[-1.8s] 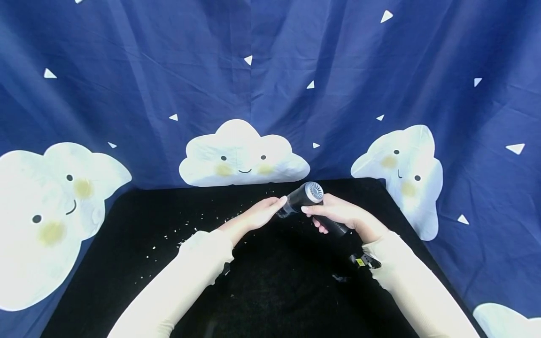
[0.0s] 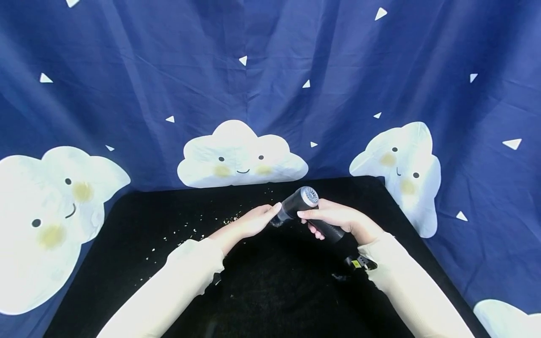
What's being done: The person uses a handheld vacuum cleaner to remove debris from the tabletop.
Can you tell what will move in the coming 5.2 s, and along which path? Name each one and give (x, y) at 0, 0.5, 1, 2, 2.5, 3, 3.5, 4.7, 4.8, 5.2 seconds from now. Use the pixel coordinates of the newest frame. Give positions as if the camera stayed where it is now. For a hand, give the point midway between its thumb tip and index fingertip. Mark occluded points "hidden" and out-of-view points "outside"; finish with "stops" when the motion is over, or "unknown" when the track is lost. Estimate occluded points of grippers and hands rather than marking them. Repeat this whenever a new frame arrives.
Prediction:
black handheld vacuum cleaner: (302, 204) (300, 205) (298, 208) (294, 206) (295, 202) (294, 202) (291, 204) (289, 202) stops
left hand: (278, 210) (275, 213) (271, 217) (269, 215) (270, 208) (269, 207) (267, 208) (263, 208) stops
right hand: (300, 221) (298, 222) (295, 225) (292, 224) (291, 219) (289, 218) (286, 220) (283, 219) stops

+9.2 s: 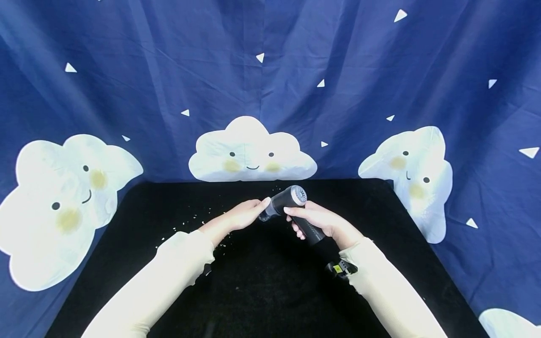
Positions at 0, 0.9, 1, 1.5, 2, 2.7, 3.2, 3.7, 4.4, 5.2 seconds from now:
black handheld vacuum cleaner: (291, 202) (288, 207) (288, 207) (287, 210) (287, 213) (285, 217) (284, 215) (282, 214) (278, 218) (277, 212)
left hand: (265, 206) (262, 211) (261, 212) (261, 216) (260, 220) (256, 226) (255, 223) (254, 220) (250, 226) (249, 217)
right hand: (285, 217) (282, 222) (281, 222) (282, 225) (282, 230) (280, 235) (279, 232) (276, 231) (273, 235) (270, 228)

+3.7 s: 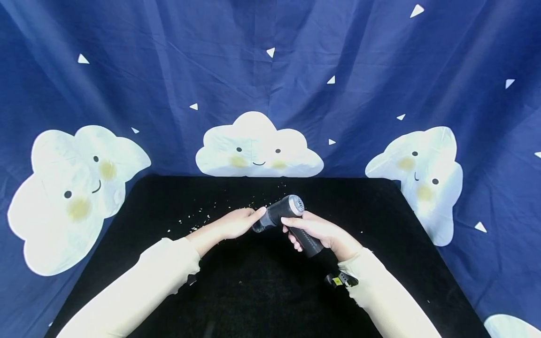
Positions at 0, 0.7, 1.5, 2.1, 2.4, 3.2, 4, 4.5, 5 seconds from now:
left hand: (259, 216) (255, 222) (255, 213) (253, 213) (251, 217) (255, 209) (262, 205) (260, 207) (259, 212)

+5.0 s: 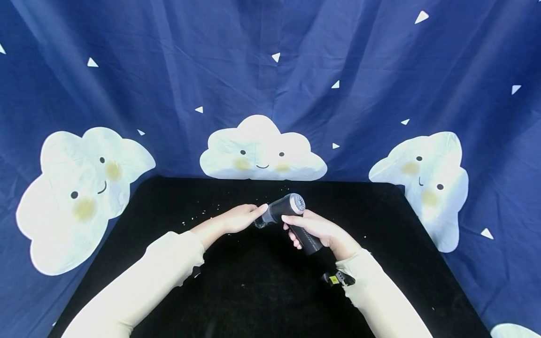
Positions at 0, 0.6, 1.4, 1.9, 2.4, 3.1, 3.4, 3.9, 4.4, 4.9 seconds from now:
black handheld vacuum cleaner: (288, 209) (288, 208) (284, 209) (278, 210) (275, 213) (278, 208) (277, 208) (274, 210) (270, 211) (266, 213)
left hand: (262, 214) (260, 212) (257, 213) (252, 213) (249, 215) (253, 208) (252, 209) (248, 211) (245, 212) (241, 214)
right hand: (282, 225) (282, 224) (277, 225) (271, 226) (268, 228) (270, 223) (269, 224) (266, 226) (263, 227) (259, 228)

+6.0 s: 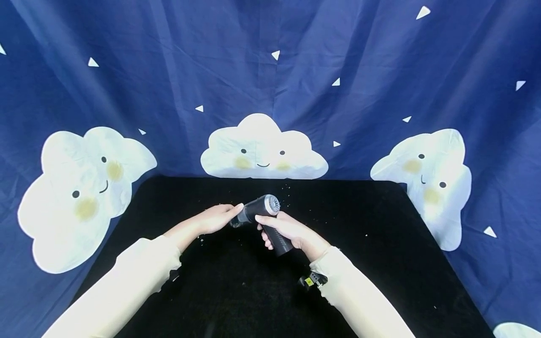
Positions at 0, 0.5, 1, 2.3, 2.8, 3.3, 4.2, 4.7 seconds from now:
left hand: (238, 211) (236, 215) (234, 220) (242, 200) (242, 202) (239, 205) (231, 208) (228, 209)
right hand: (255, 225) (254, 227) (254, 229) (257, 213) (256, 215) (254, 217) (246, 221) (245, 223)

